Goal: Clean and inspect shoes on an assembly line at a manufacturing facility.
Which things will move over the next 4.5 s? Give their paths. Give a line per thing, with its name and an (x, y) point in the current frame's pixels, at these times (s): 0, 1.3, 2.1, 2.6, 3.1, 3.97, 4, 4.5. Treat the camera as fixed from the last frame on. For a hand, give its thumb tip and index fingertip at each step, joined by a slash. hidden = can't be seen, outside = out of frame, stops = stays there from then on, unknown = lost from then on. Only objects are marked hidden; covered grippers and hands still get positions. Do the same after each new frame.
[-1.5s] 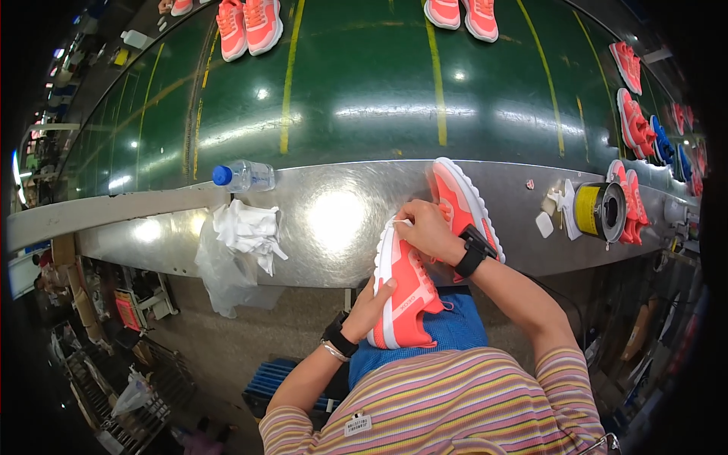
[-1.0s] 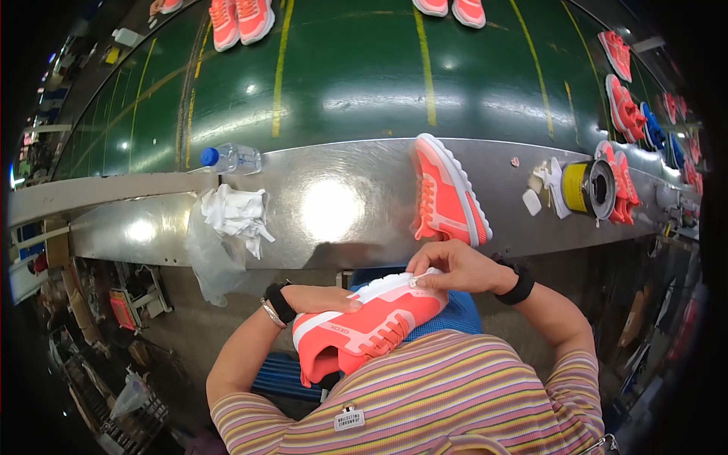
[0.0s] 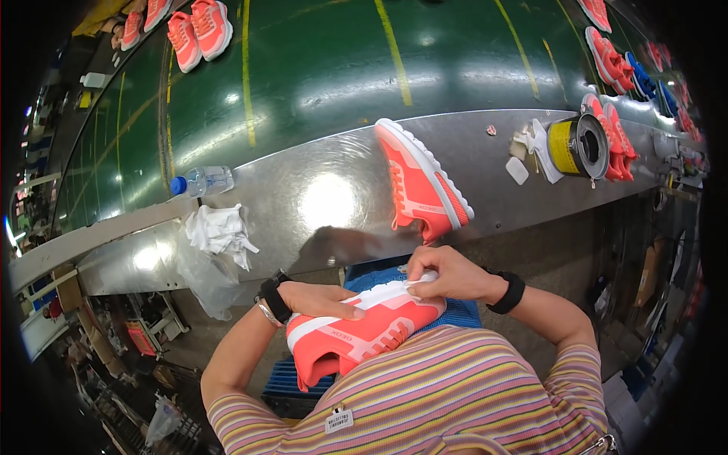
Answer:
coral sneaker with white sole: (362, 329) (358, 332) (360, 331) (358, 329) (354, 327) (319, 223) (319, 222) (291, 201)
small white wiping cloth: (421, 279) (415, 284) (415, 286) (405, 288) (427, 276) (323, 243) (316, 244) (366, 276)
left hand: (364, 316)/(368, 313) (369, 321)/(374, 306) (369, 320)/(373, 306) (364, 320)/(369, 307) (350, 324)/(357, 306) (289, 222)/(314, 209) (289, 220)/(313, 207) (251, 209)/(276, 186)
right hand: (414, 292)/(418, 285) (410, 296)/(414, 288) (410, 300)/(414, 292) (404, 302)/(407, 292) (421, 288)/(424, 284) (318, 247)/(315, 238) (315, 250)/(311, 243) (364, 283)/(361, 281)

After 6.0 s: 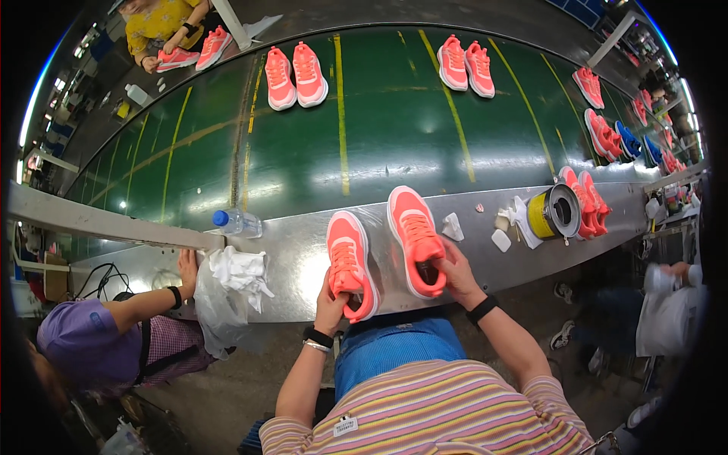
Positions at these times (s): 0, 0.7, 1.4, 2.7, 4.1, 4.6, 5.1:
coral sneaker with white sole: (416, 241) (411, 255) (404, 250) (412, 303) (410, 311) (412, 301) (406, 277)
small white wiping cloth: (452, 226) (452, 226) (452, 226) (452, 229) (398, 269) (428, 259) (458, 216)
left hand: (350, 292)/(340, 269) (345, 306)/(342, 287) (338, 299)/(346, 293) (402, 311)/(384, 300) (406, 326)/(381, 296) (394, 315)/(393, 300) (371, 318)/(375, 317)
right hand: (433, 263)/(439, 236) (442, 266)/(419, 258) (433, 255)/(410, 252) (448, 234)/(447, 223) (401, 269)/(404, 269) (432, 253)/(432, 248) (455, 274)/(455, 267)

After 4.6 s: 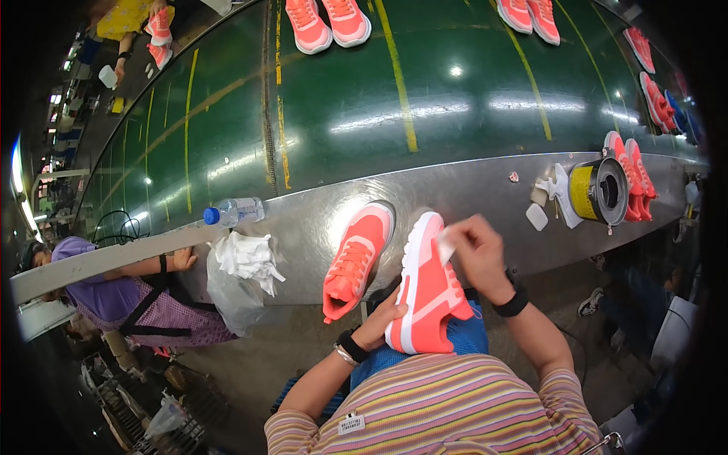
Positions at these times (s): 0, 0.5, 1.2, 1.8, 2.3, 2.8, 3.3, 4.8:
coral sneaker with white sole: (357, 260) (357, 260) (372, 243) (559, 70) (604, 88) stops
coral sneaker with white sole: (428, 287) (424, 258) (423, 247) (604, 48) (626, 92) stops
coral sneaker with white sole: (622, 172) (622, 172) (622, 172) (622, 172) (622, 172) (616, 179) (651, 180) (353, 251)
coral sneaker with white sole: (640, 176) (640, 176) (640, 176) (640, 176) (640, 176) (637, 176) (670, 187) (412, 241)
small white wiping cloth: (445, 246) (484, 187) stops
left hand: (406, 306)/(409, 281) (383, 304)/(389, 299) (354, 277)/(361, 280) (381, 196)/(373, 188) (414, 142)/(408, 130) (400, 196)/(393, 187) (417, 232)/(413, 219) (343, 272)/(346, 258)
right hand: (451, 236)/(450, 231) (477, 263)/(478, 255) (378, 311)/(369, 291) (579, 115)/(575, 92) (616, 109)/(619, 94) (622, 213)/(636, 209) (652, 216)/(656, 215) (433, 246)/(423, 242)

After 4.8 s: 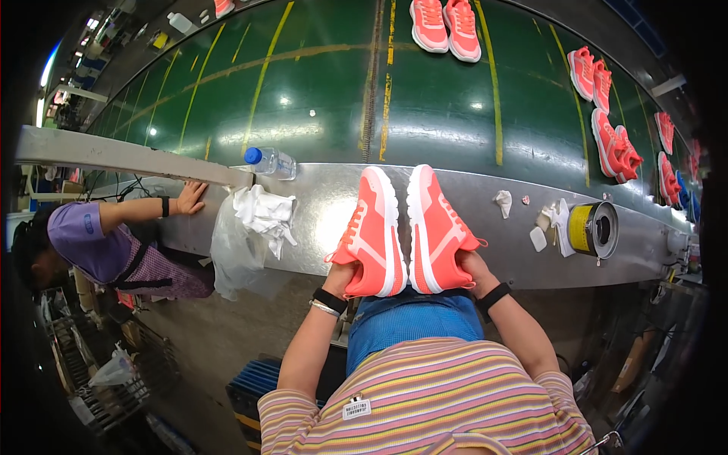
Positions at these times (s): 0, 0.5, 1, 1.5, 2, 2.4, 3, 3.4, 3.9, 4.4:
coral sneaker with white sole: (373, 233) (378, 237) (390, 226) (401, 216) (402, 253) (397, 272) (400, 272) (399, 271) (394, 273) (388, 265)
coral sneaker with white sole: (438, 231) (439, 234) (450, 231) (455, 221) stops
small white wiping cloth: (503, 202) (503, 202) (503, 202) (501, 211) (485, 234) (412, 268) (418, 258) (418, 255) (414, 265) (415, 246)
left hand: (362, 249)/(365, 238) (367, 254)/(372, 244) (356, 254)/(351, 231) (412, 250)/(395, 215) (378, 263)/(373, 235) (384, 271)/(374, 263) (394, 278)/(380, 267) (394, 278)/(380, 268) (389, 281)/(376, 271) (379, 273)/(370, 263)
right hand: (449, 244)/(439, 239) (446, 250)/(438, 241) (472, 255)/(467, 245) (497, 209)/(496, 202) (480, 248)/(477, 236) (408, 272)/(410, 269) (411, 263)/(417, 264) (411, 258)/(418, 260) (409, 272)/(415, 274) (412, 252)/(416, 252)

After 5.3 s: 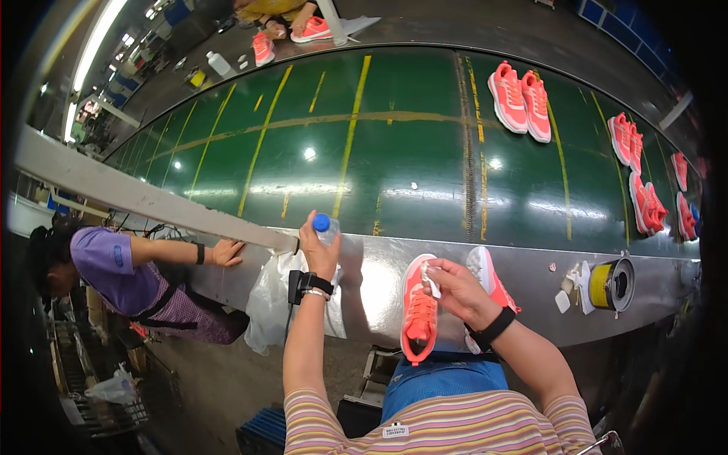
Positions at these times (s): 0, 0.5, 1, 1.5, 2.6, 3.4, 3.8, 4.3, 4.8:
small white wiping cloth: (430, 279) (399, 256) (389, 256) (403, 259) (425, 315) (427, 317) (427, 319) (429, 315) (444, 313)
clear plastic bottle with blue cap: (325, 231) (349, 221) (341, 215) (341, 229) (333, 245) stops
left hand: (337, 236)/(313, 211) (360, 243)/(376, 212) (351, 235)/(376, 214) (347, 247)/(356, 215) (408, 320)/(390, 281) (407, 323)/(396, 283) (407, 323)/(396, 284) (407, 324)/(393, 284) (419, 318)/(403, 284)
right hand: (430, 269)/(424, 266) (401, 244)/(397, 241) (389, 241)/(386, 240) (404, 250)/(401, 249) (420, 314)/(422, 312) (420, 314)/(423, 313) (421, 315)/(424, 315) (421, 313)/(424, 312) (432, 313)/(435, 314)

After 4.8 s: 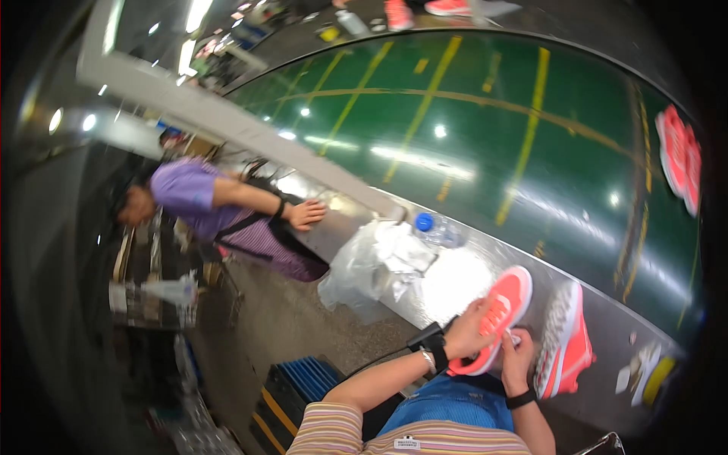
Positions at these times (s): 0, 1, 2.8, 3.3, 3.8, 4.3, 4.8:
small white wiping cloth: (513, 338) hidden (516, 326) (490, 347) (501, 328) (521, 282) (515, 346)
left hand: (488, 335)/(487, 293) (510, 328)/(504, 285) (478, 334)/(479, 289) (472, 333)/(473, 288) (473, 331)/(474, 288) stops
right hand: (503, 333)/(504, 335) (517, 329)/(515, 330) (510, 324)/(512, 321) (490, 344)/(491, 342) (496, 323)/(499, 323) (514, 278)/(518, 275) (514, 347)/(515, 342)

